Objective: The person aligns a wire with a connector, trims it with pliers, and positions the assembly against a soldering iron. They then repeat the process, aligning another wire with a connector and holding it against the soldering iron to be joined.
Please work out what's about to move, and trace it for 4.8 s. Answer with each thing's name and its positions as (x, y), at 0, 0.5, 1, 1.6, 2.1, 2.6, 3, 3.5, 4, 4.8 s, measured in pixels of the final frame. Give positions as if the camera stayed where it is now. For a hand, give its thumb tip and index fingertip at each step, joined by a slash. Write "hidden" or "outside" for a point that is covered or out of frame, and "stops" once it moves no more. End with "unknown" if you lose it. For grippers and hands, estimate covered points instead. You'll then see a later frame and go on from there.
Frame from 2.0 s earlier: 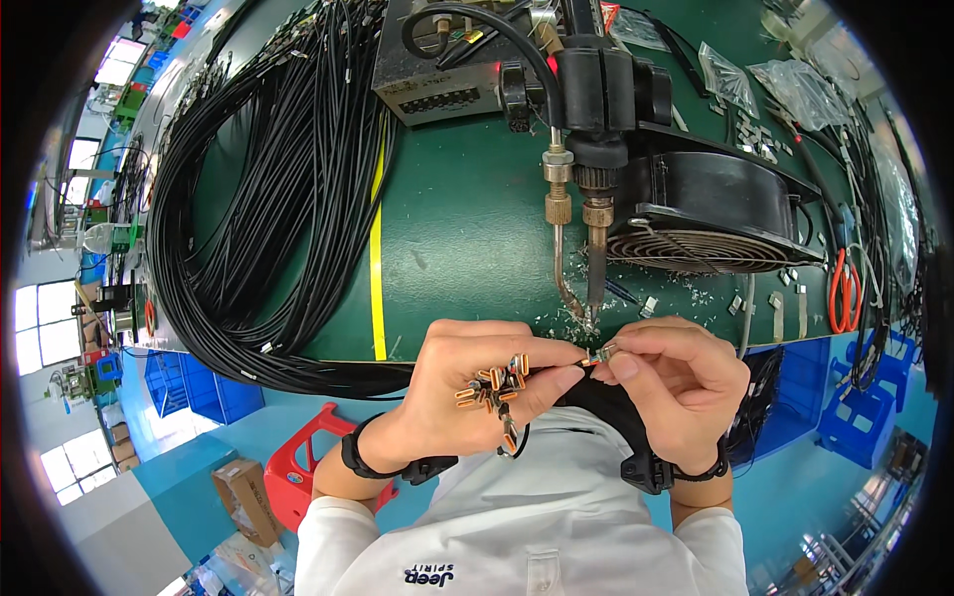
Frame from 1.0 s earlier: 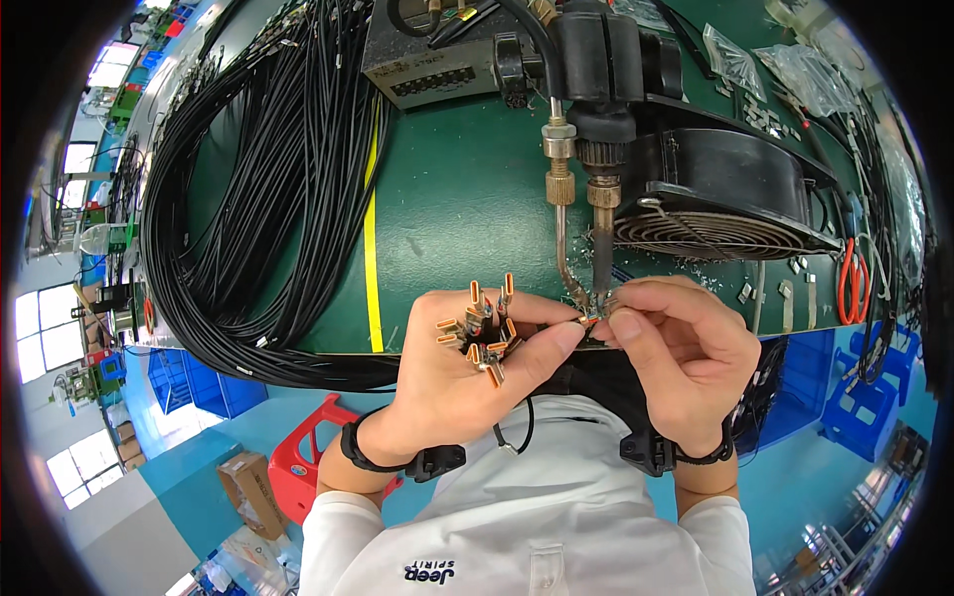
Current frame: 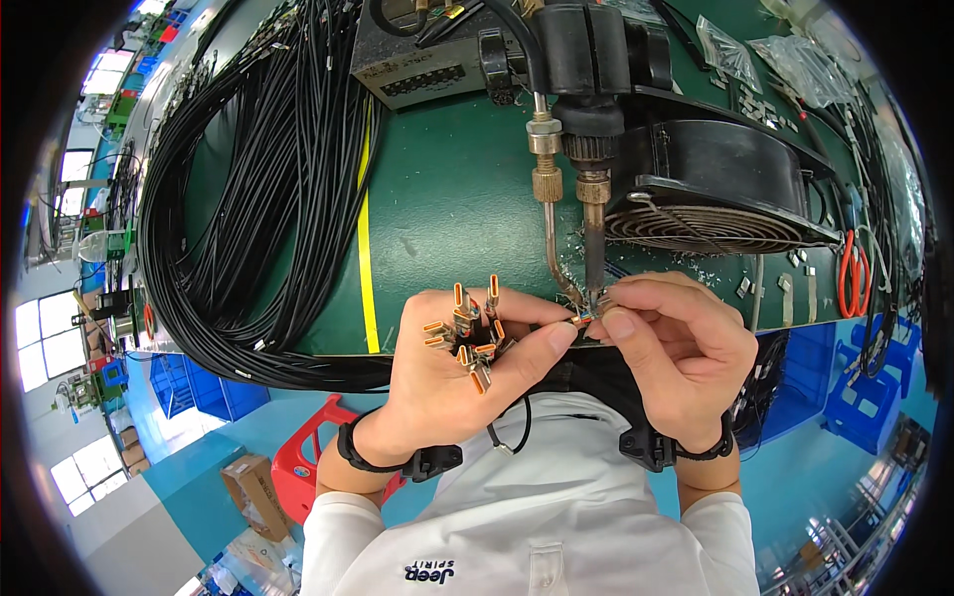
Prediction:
bunch of black cables with orange-tipped USB connectors: (470, 332) (472, 336) (470, 335) (467, 334) (492, 365) (497, 371) (490, 373) (502, 383) (490, 373) (472, 341)
black cable with metal USB connector: (592, 311) (590, 314) (589, 313) (587, 315) (597, 349) (594, 352) (599, 343) (596, 362) (601, 344) (589, 313)
right hand: (616, 319)/(615, 290) (611, 323)/(616, 289) (609, 322)/(615, 286) (608, 326)/(614, 292) (625, 347)/(626, 326) (617, 366)/(614, 341) (621, 354)/(631, 321) (616, 365)/(615, 349) (612, 357)/(620, 319) (611, 324)/(617, 295)

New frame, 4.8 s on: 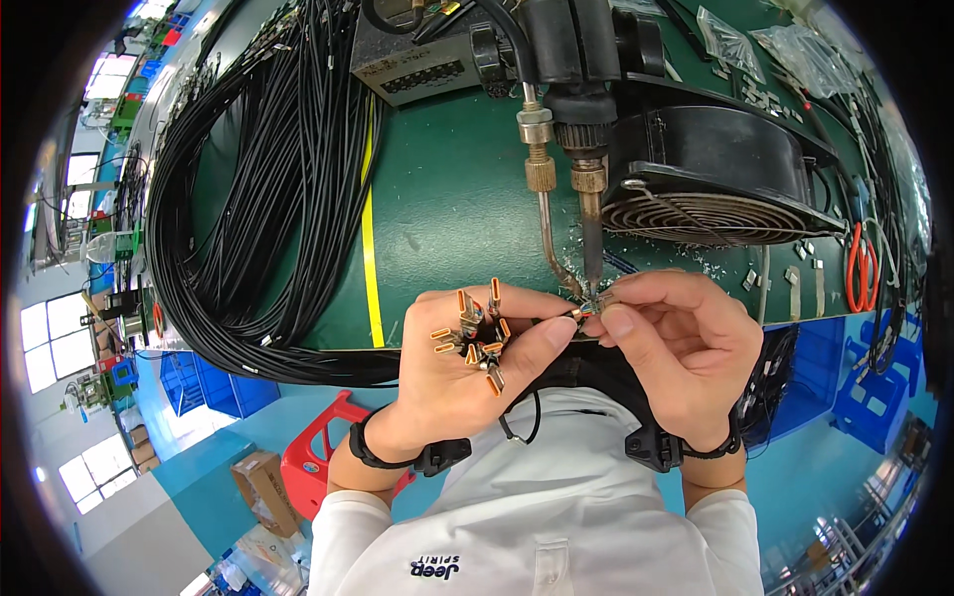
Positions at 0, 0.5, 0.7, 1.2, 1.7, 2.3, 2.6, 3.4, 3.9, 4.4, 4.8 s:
bunch of black cables with orange-tipped USB connectors: (475, 334) (471, 331) (471, 329) (474, 341) (474, 351) (474, 332) (470, 333) (469, 346) (482, 393) (525, 422) (515, 422)
black cable with metal USB connector: (592, 305) (595, 304) (596, 304) (590, 309) (589, 318) (591, 308) (590, 306) (588, 311) (604, 368) hidden hidden
left hand: (559, 329)/(561, 315) (561, 327)/(560, 314) (561, 328)/(561, 316) (559, 334)/(558, 321) (564, 341)/(556, 334) (561, 327)/(556, 322) (559, 322)/(554, 319) (557, 329)/(555, 322) (565, 376)/(568, 359) (568, 417)/(598, 384) (557, 446)/(567, 408)
right hand: (614, 317)/(620, 287) (620, 317)/(622, 286) (619, 318)/(623, 287) (609, 326)/(620, 295) (619, 324)/(619, 297) (618, 322)/(619, 298) (611, 317)/(618, 288) (615, 322)/(616, 298) (638, 359)/(644, 345) (680, 350)/(697, 331) (648, 286)/(657, 273)

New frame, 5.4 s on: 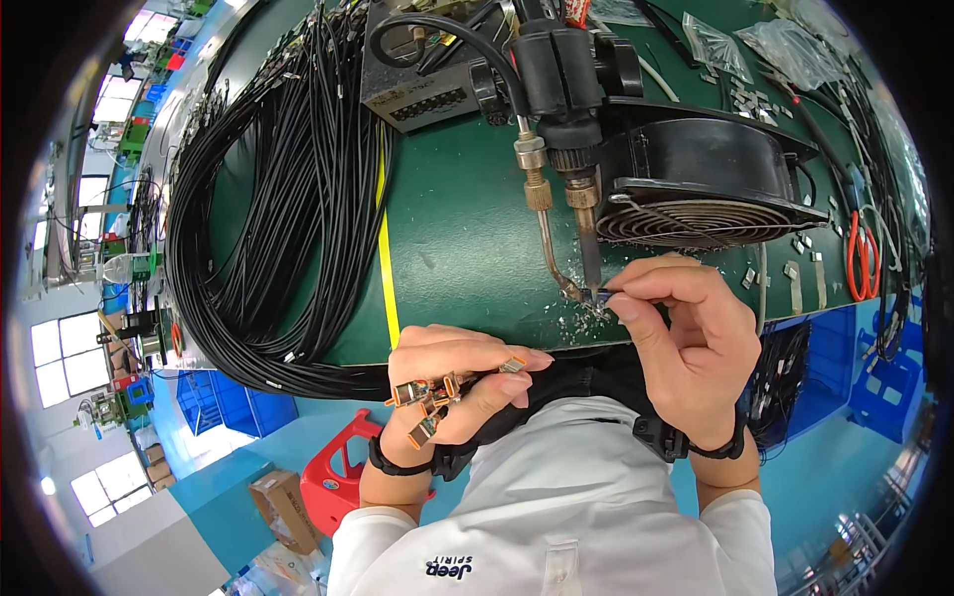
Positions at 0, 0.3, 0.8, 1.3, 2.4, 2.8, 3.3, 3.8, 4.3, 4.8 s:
bunch of black cables with orange-tipped USB connectors: (429, 399) (430, 402) (466, 402) (541, 419) (563, 443) (548, 416) (537, 384) (517, 334) (501, 326) (492, 322)
black cable with metal USB connector: (511, 365) (512, 369) (544, 372) (592, 401) (620, 456) (633, 434) (629, 391) (610, 323) (601, 312) (599, 310)
small dark blue metal tool: (599, 297) (590, 304) (597, 274) (597, 274) (597, 274) (597, 274) (597, 274) (597, 274) (597, 274) hidden
left hand: (528, 381)/(529, 358) (524, 388)/(531, 361) (541, 388)/(546, 375) (578, 410)/(593, 397) (574, 479)/(589, 475) (576, 437)/(577, 426) (585, 406)/(595, 395) (575, 341)/(576, 334) (576, 330)/(574, 323) (570, 335)/(569, 324)
right hand: (622, 306)/(633, 286) (625, 318)/(638, 300) (648, 311)/(665, 310) (598, 416)/(596, 380) (596, 485)/(604, 486) (639, 441)/(649, 418) (654, 387)/(648, 375) (629, 329)/(630, 306) (626, 319)/(624, 297) (625, 313)/(621, 292)

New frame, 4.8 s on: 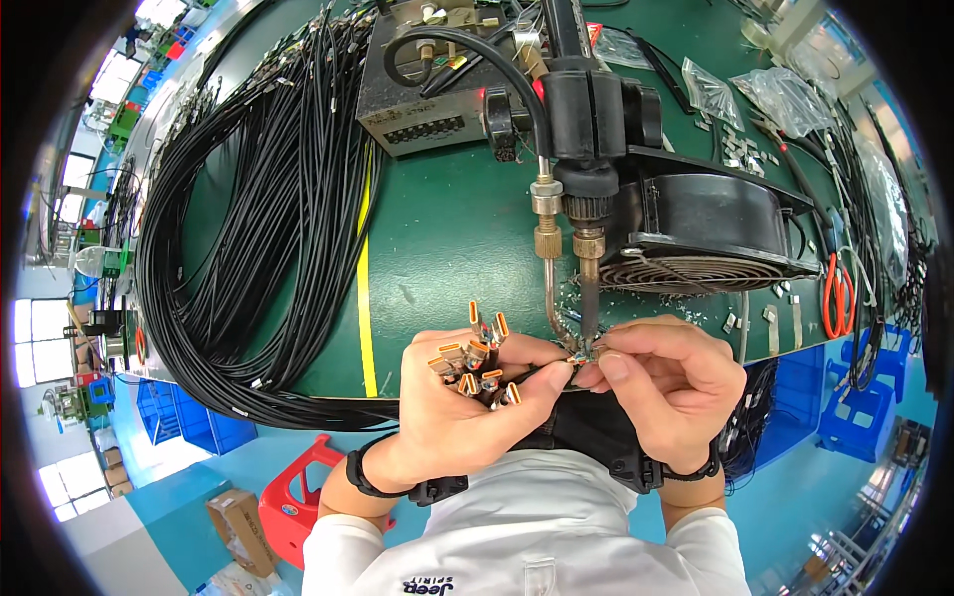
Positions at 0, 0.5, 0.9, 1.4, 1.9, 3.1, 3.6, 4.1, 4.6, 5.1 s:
bunch of black cables with orange-tipped USB connectors: (474, 364) (476, 365) (477, 366) (481, 368) (482, 360) (468, 351) (468, 354) (467, 355) (474, 362) (482, 382)

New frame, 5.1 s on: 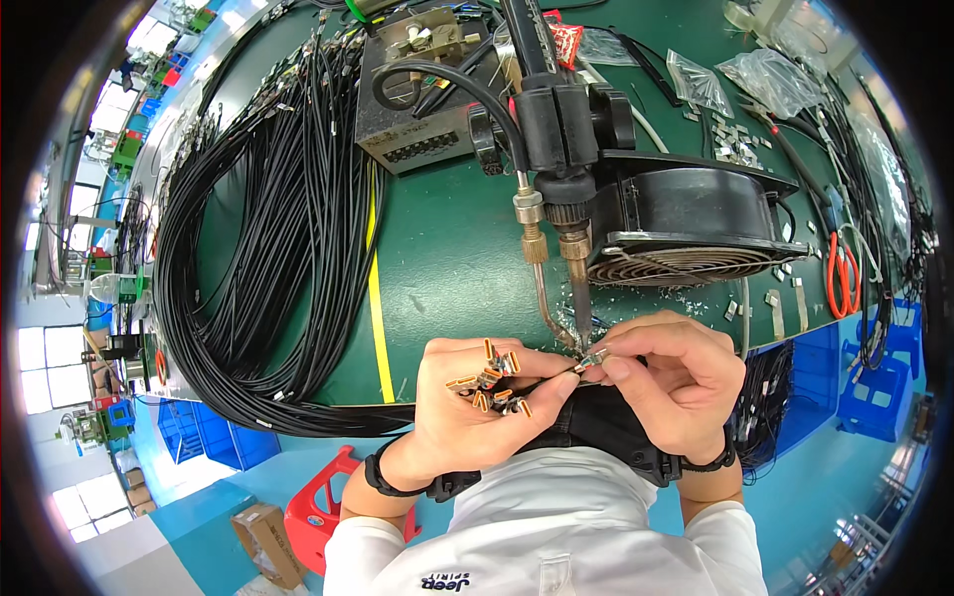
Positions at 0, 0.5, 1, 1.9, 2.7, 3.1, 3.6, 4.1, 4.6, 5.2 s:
bunch of black cables with orange-tipped USB connectors: (490, 383) (487, 372) (481, 367) (546, 456) (481, 443) (487, 446) (488, 444) (508, 423) (518, 423) (518, 395)
black cable with metal USB connector: hidden hidden hidden hidden (578, 425) (584, 429) (585, 427) (598, 389) (602, 399) (600, 373)
small dark blue metal tool: hidden hidden hidden (587, 317) (596, 324) (585, 342) (590, 342) (597, 330) (589, 327) (589, 327)
left hand: (563, 381)/(568, 369) (563, 380)/(564, 368) (557, 376)/(560, 367) (564, 461)/(604, 425) (544, 436)/(546, 426) (546, 438)/(547, 426) (549, 432)/(557, 422) (561, 410)/(567, 402) (571, 416)/(579, 404) (570, 389)/(580, 371)

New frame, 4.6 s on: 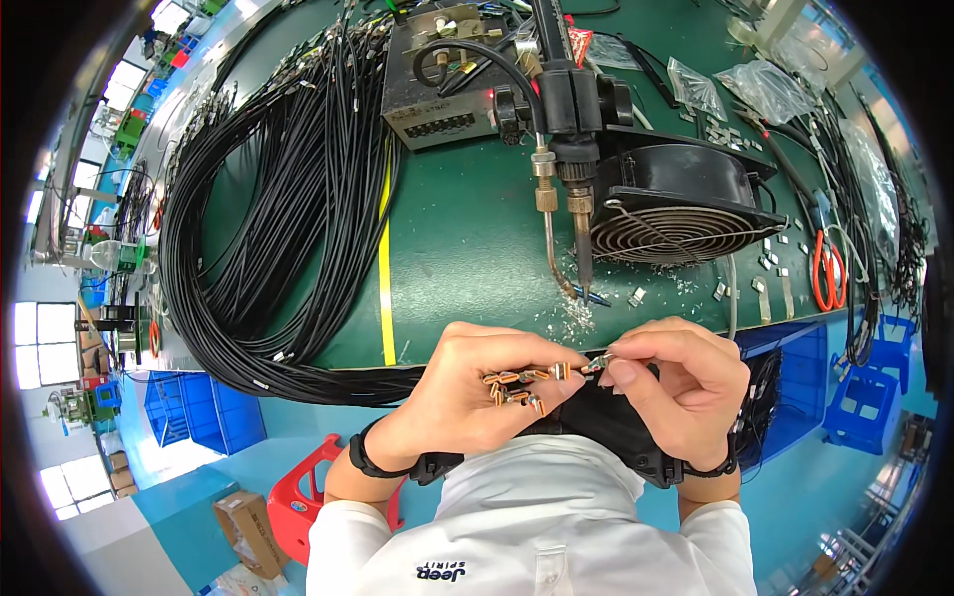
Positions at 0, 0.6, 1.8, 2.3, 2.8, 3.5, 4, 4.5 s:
bunch of black cables with orange-tipped USB connectors: (517, 386) (518, 358) (500, 330) (493, 328) (496, 333) (501, 340) (495, 330) (495, 333)
black cable with metal USB connector: (598, 364) (596, 338) (587, 315) stops
left hand: (568, 381)/(576, 368) (568, 354)/(578, 336) (559, 332)/(568, 321) (558, 335)/(567, 324) unknown
right hand: (615, 370)/(619, 344) (616, 347)/(620, 321) (607, 321)/(609, 294) (602, 322)/(607, 292) (600, 323)/(607, 293) (606, 326)/(609, 301) (604, 320)/(606, 292) (607, 322)/(605, 292)

